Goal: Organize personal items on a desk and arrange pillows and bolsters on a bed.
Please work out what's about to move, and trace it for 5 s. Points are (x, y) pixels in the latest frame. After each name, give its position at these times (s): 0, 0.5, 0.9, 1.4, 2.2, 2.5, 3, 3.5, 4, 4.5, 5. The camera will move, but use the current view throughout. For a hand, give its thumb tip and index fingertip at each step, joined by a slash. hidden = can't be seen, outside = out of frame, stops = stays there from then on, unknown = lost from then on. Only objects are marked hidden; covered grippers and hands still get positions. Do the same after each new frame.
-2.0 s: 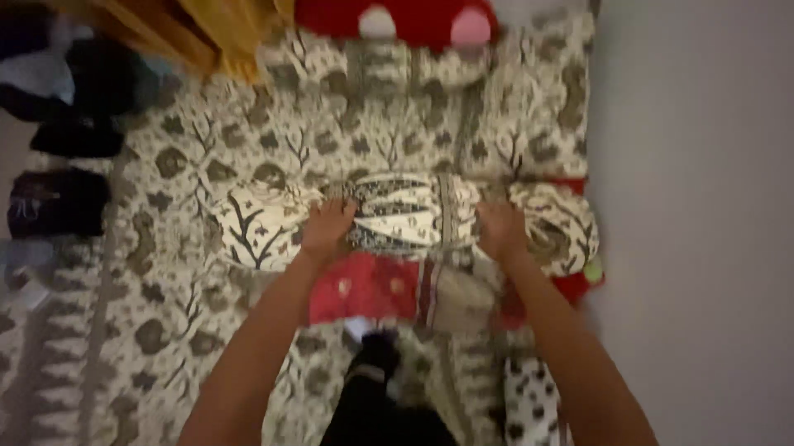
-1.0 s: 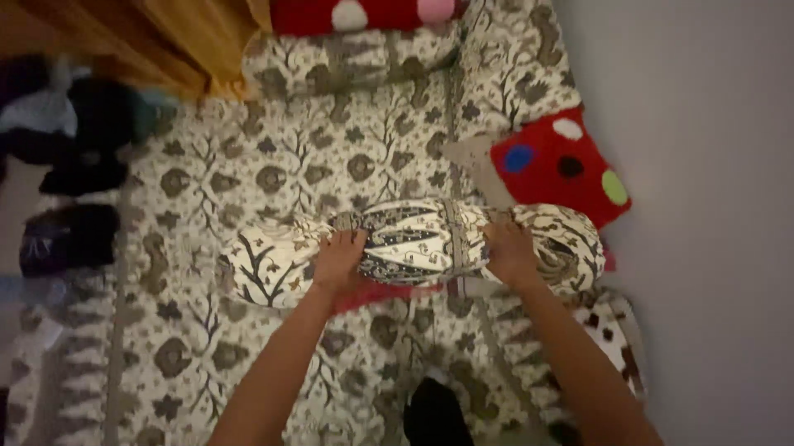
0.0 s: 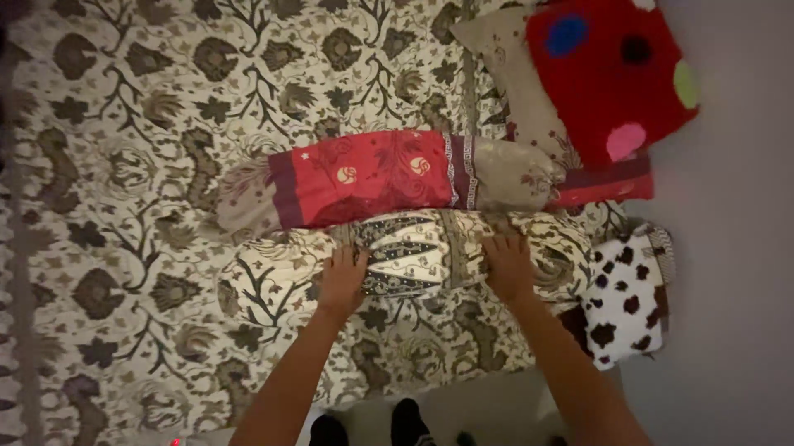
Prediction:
cream batik-patterned bolster: (409, 256) (404, 259) (406, 214) stops
left hand: (357, 291)/(360, 252) (362, 287)/(365, 252) (340, 315)/(334, 272) (312, 356)/(290, 322) (328, 241)/(321, 206) outside outside outside outside outside outside
right hand: (491, 270)/(485, 239) (473, 270)/(475, 234) (483, 296)/(500, 257) (451, 333)/(478, 286) (447, 200)/(454, 134) outside outside outside outside outside outside

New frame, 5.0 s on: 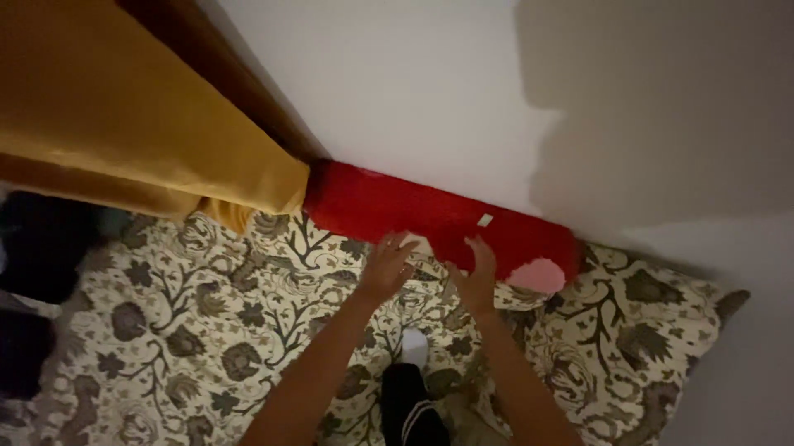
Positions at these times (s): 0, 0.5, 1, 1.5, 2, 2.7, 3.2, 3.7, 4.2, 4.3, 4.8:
red fuzzy polka-dot bolster: (437, 225) (436, 224) (431, 247) (415, 320) outside outside outside outside outside outside outside
left hand: (416, 267)/(415, 241) (390, 227)/(402, 190) (385, 263)/(392, 225) (367, 369)/(376, 288) outside outside outside outside outside outside outside
right hand: (447, 261)/(466, 240) (446, 264)/(478, 215) (478, 273)/(481, 245) (473, 358)/(490, 327) outside outside outside outside outside outside outside

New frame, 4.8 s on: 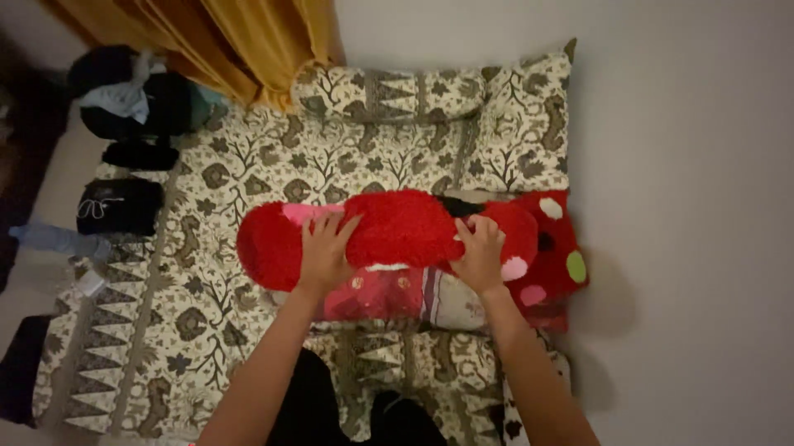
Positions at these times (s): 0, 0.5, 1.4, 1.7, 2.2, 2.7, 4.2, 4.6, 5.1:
red fuzzy polka-dot bolster: (392, 232) (394, 242) (391, 266) (390, 267) (380, 256) stops
cream batik-patterned bolster: (388, 94) (388, 94) (388, 94) (388, 94) (388, 94) (388, 94) (387, 130) (390, 135) (392, 145)
left hand: (360, 265)/(358, 215) (367, 274)/(364, 232) (368, 289)/(361, 258) (366, 282)/(360, 262) (366, 253)/(364, 243) (350, 209)/(350, 204) (382, 143)/(372, 111) (379, 147)/(367, 114) (366, 149)/(366, 131)
right hand: (453, 252)/(458, 218) (441, 260)/(443, 231) (419, 284)/(425, 262) (417, 278)/(422, 258) (414, 247)/(419, 232) (383, 209)/(392, 195) (405, 134)/(418, 106) (401, 145)/(417, 115) (413, 155)/(418, 138)

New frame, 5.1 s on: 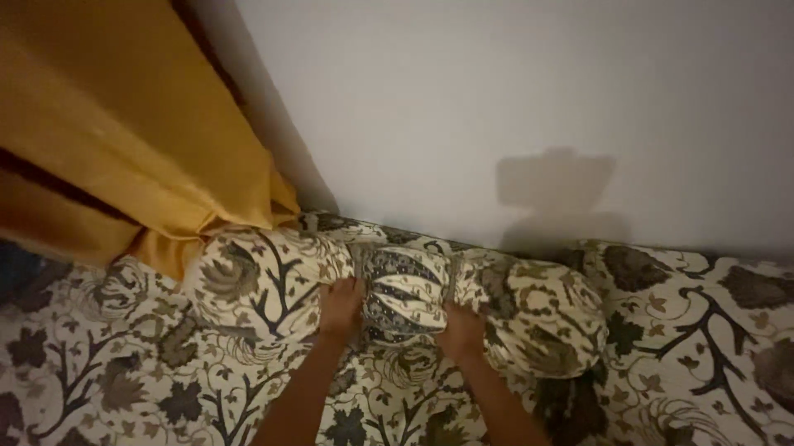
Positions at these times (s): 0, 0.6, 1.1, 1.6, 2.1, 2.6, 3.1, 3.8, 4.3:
cream batik-patterned bolster: (399, 295) (403, 317) (389, 424) (382, 406) (382, 365) stops
left hand: (352, 315)/(355, 283) (363, 374)/(366, 351) outside outside outside unknown
right hand: (434, 336)/(445, 303) (438, 396)/(442, 365) outside outside outside unknown

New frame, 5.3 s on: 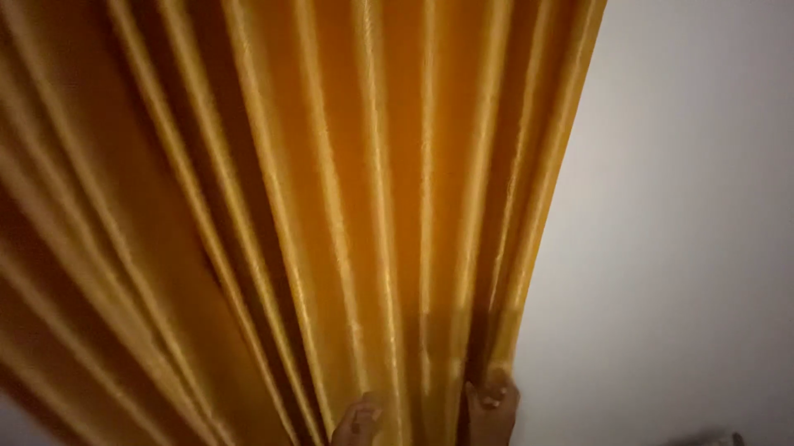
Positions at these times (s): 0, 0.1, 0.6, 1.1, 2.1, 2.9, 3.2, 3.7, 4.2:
golden satin curtain: (335, 217) (355, 209) (346, 212) (336, 252) (357, 264) (345, 272) (349, 276) (329, 279) (270, 288)
left hand: (370, 386)/(377, 377) (380, 374)/(382, 363) (390, 334)/(386, 324) (409, 329)/(395, 334) (400, 311)/(388, 302) (407, 315)/(385, 314) (380, 282)/(383, 270) (380, 338)/(375, 347) (299, 418)/(290, 439)
right hand: (469, 386)/(487, 374) (472, 361)/(511, 356) (421, 309)/(431, 299) (426, 327)/(421, 319) (446, 293)/(460, 281) (435, 298)/(433, 296) (443, 277)/(442, 265) (435, 318)/(435, 317) (333, 366)/(324, 360)

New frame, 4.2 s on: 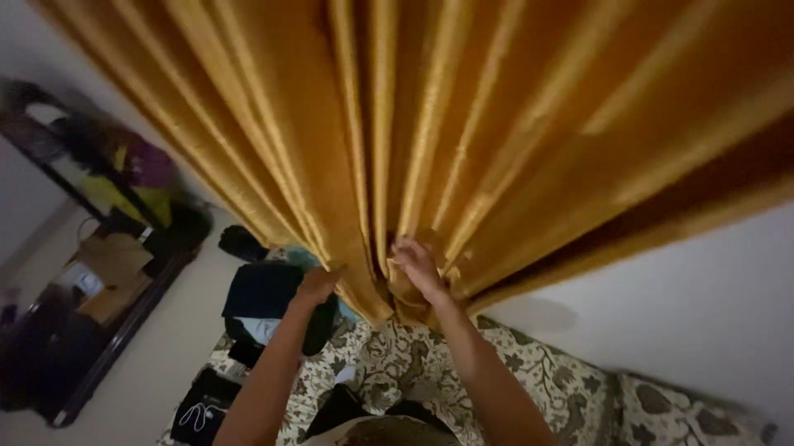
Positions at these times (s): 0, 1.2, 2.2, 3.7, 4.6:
golden satin curtain: (391, 149) (348, 160) (441, 187) (441, 187) hidden
left hand: (352, 269)/(341, 277) (346, 243)/(341, 224) (364, 318)/(375, 308) outside unknown
right hand: (397, 253)/(395, 242) (357, 240)/(366, 247) (391, 316)/(394, 305) outside unknown

